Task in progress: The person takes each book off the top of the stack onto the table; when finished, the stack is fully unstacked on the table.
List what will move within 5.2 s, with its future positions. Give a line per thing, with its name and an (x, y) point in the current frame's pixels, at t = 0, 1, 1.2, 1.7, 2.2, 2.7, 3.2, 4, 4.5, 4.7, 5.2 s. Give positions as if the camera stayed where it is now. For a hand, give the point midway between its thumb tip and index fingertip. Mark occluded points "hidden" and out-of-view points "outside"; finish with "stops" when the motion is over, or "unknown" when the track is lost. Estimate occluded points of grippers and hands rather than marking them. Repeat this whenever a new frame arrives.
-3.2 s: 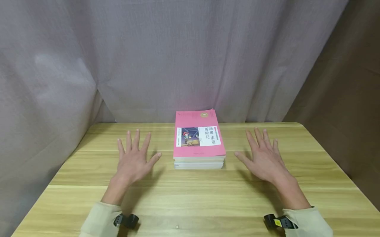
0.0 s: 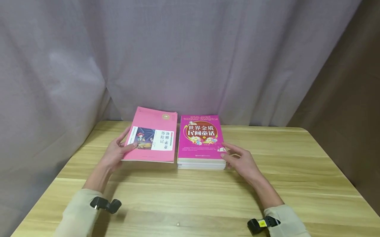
light pink Tom Sawyer book: hidden (122, 146) (119, 145) (114, 143) (112, 142) (110, 143) stops
magenta folk tales book: (201, 138) (201, 138) (201, 138) (201, 138) (201, 138) (201, 138) (201, 138) (201, 137) (197, 137) (193, 138) (186, 138)

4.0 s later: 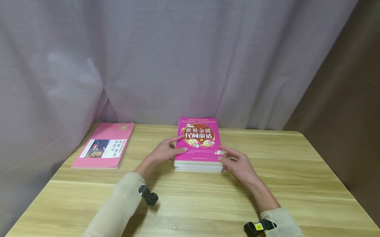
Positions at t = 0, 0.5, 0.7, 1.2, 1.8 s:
magenta folk tales book: (198, 140) (194, 139) (190, 140) (183, 141) (179, 142)
left hand: (193, 141) (188, 142) (184, 141) (174, 140) (168, 140)

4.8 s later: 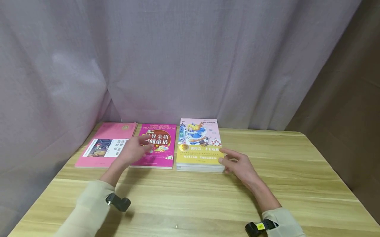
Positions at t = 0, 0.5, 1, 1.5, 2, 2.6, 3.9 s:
pink and yellow Alice book: (200, 142) (199, 141) (202, 144) (203, 146) (206, 145) (237, 138) (244, 150)
left hand: (160, 140) (182, 151) (186, 151) stops
right hand: (226, 154) (226, 154) (227, 158) (228, 157) (231, 153) (263, 148) (269, 160)

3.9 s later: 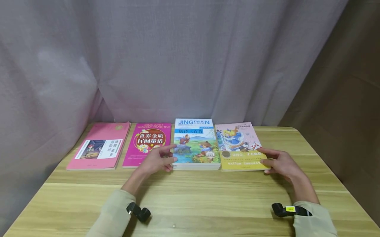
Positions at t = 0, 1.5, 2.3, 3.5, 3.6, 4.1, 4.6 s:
blue JINGDIAN poetry book: (196, 142) (196, 142) (196, 142) (203, 149) (205, 149) (209, 147) (241, 136)
right hand: (264, 154) (218, 153) (218, 152) (223, 157) (225, 156) (231, 153) (265, 144)

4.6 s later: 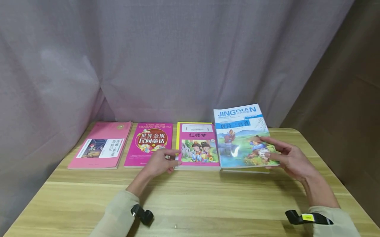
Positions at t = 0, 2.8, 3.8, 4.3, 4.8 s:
blue JINGDIAN poetry book: (244, 136) (284, 151) stops
left hand: (188, 157) (193, 153) (188, 152) (187, 152) (182, 151)
right hand: (268, 145) (313, 155) (233, 149) (222, 158) (222, 158)

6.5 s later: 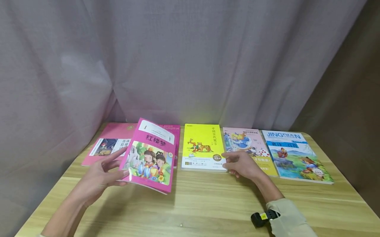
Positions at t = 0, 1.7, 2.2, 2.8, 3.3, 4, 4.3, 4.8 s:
pink Red Chamber book with cartoon girls: (151, 155) hidden hidden (91, 201) stops

